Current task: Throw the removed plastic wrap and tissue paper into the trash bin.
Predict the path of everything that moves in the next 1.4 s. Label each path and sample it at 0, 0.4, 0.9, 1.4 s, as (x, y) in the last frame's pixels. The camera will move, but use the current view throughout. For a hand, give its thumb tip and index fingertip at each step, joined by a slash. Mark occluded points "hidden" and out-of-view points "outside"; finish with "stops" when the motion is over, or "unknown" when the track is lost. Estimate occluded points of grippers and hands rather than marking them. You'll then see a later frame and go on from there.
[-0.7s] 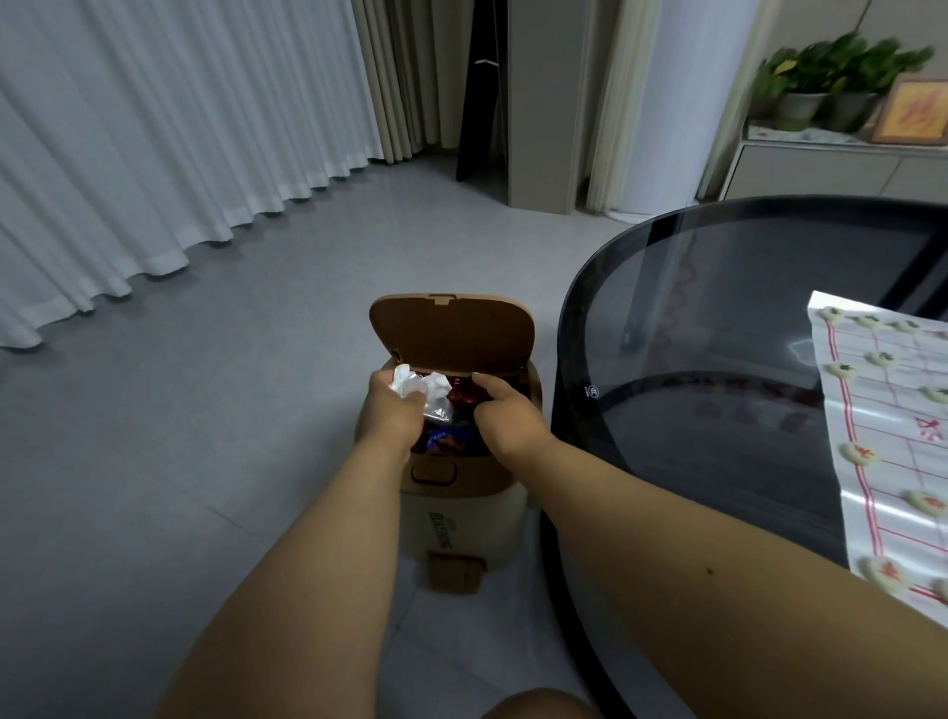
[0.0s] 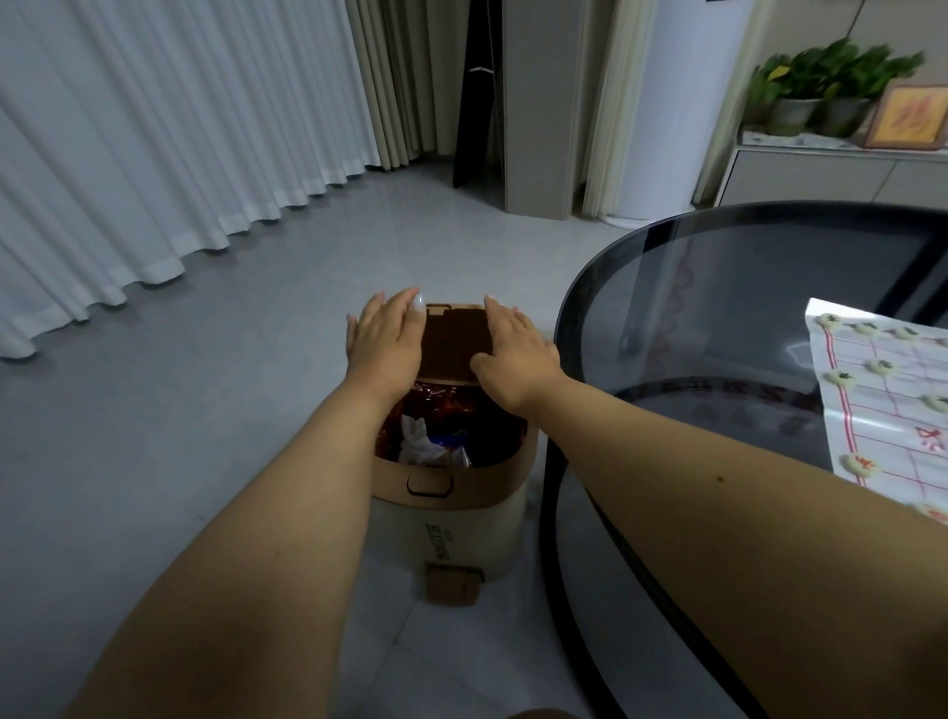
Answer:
brown trash bin lid: (450, 342) (444, 397) (446, 408) (448, 407)
left hand: (411, 298)/(417, 288) (384, 380)/(423, 414) (394, 430)/(423, 446) (413, 431)/(425, 452)
right hand: (476, 352)/(490, 290) (452, 386)/(463, 379) (435, 424)/(468, 437) (428, 430)/(456, 447)

